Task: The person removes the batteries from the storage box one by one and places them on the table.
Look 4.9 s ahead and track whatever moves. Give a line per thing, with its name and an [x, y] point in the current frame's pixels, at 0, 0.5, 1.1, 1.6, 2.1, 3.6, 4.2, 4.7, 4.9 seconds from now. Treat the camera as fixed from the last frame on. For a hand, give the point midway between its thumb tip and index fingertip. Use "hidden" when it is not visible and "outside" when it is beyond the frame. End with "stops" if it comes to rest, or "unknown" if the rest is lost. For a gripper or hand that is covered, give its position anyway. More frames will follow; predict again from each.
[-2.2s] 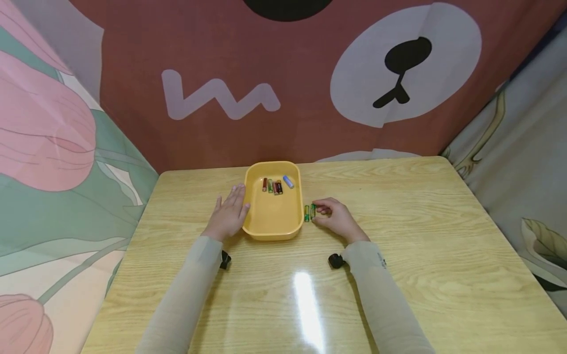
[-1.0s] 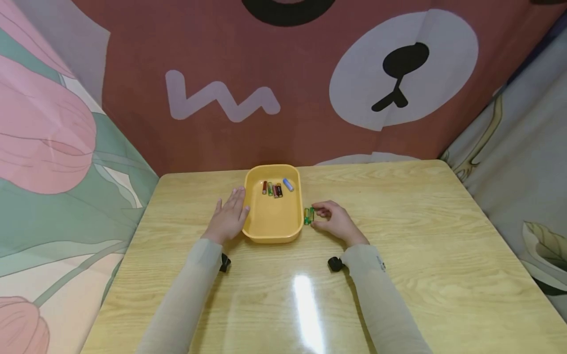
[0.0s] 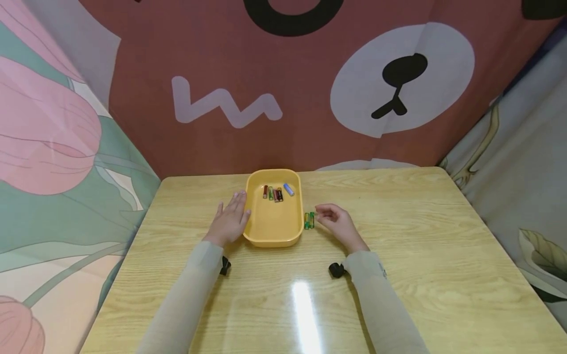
right hand: [319, 213] [318, 205] [311, 189] [300, 176] [284, 168] [263, 176] [263, 182] [264, 187] [265, 189]

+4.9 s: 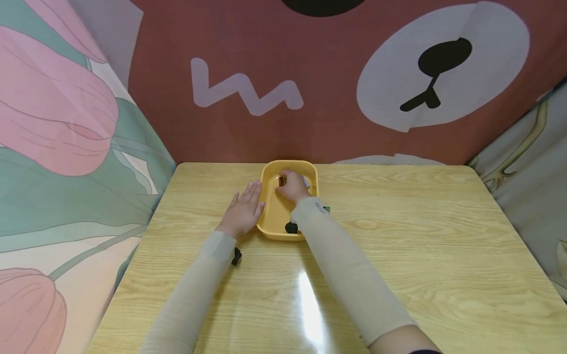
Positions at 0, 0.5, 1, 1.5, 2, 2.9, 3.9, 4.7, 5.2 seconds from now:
red battery: [281, 181] [281, 181] [280, 182] [280, 183] [277, 181] [278, 178] [280, 176] [295, 178] [307, 179]
right hand: [280, 181] [280, 185] [281, 185] [279, 184] [277, 182] [279, 177] [280, 176] [296, 179] [307, 179]

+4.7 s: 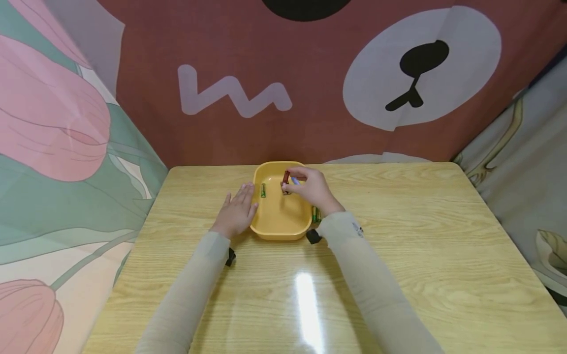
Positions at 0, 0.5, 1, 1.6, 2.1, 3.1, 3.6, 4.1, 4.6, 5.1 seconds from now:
red battery: [285, 178] [296, 179] [305, 182] [313, 190] [324, 194] [327, 207] [327, 210] stops
right hand: [286, 178] [298, 178] [306, 182] [316, 191] [327, 195] [329, 208] [329, 211] stops

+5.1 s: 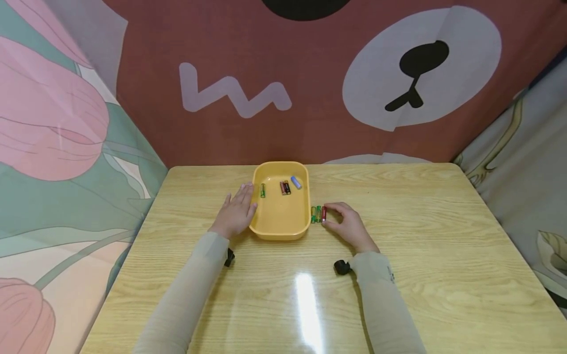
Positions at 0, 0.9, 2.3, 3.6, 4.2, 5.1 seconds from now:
right hand: [326, 214] [325, 214] [334, 205] [309, 181] [291, 167] [268, 173]

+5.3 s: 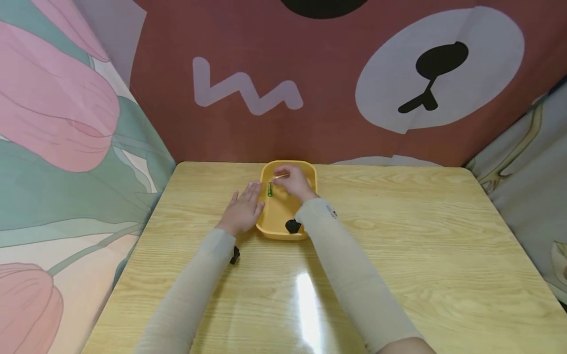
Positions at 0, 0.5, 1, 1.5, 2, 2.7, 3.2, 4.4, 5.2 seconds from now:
green and silver battery: [270, 189] [270, 189] [270, 189] [270, 189] [270, 188] [271, 186] [273, 185] [281, 176] [290, 179]
right hand: [275, 176] [270, 181] [272, 185] [271, 186] [271, 188] [271, 187] [273, 184] [282, 176] [291, 178]

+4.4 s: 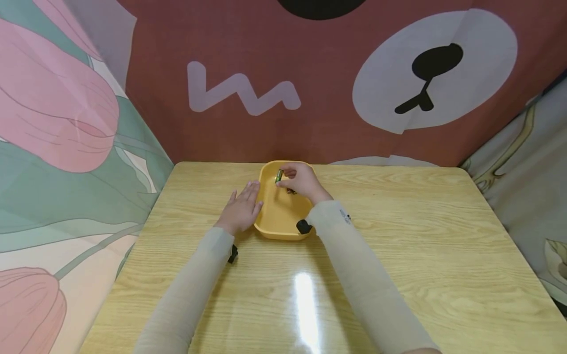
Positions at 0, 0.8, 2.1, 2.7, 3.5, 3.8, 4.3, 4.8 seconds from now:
green and silver battery: [279, 176] [288, 179] [308, 187] [318, 196] [331, 201] [335, 204] [335, 209] [335, 212]
right hand: [280, 176] [289, 178] [310, 186] [321, 195] [334, 201] [336, 205] [337, 210] [338, 212]

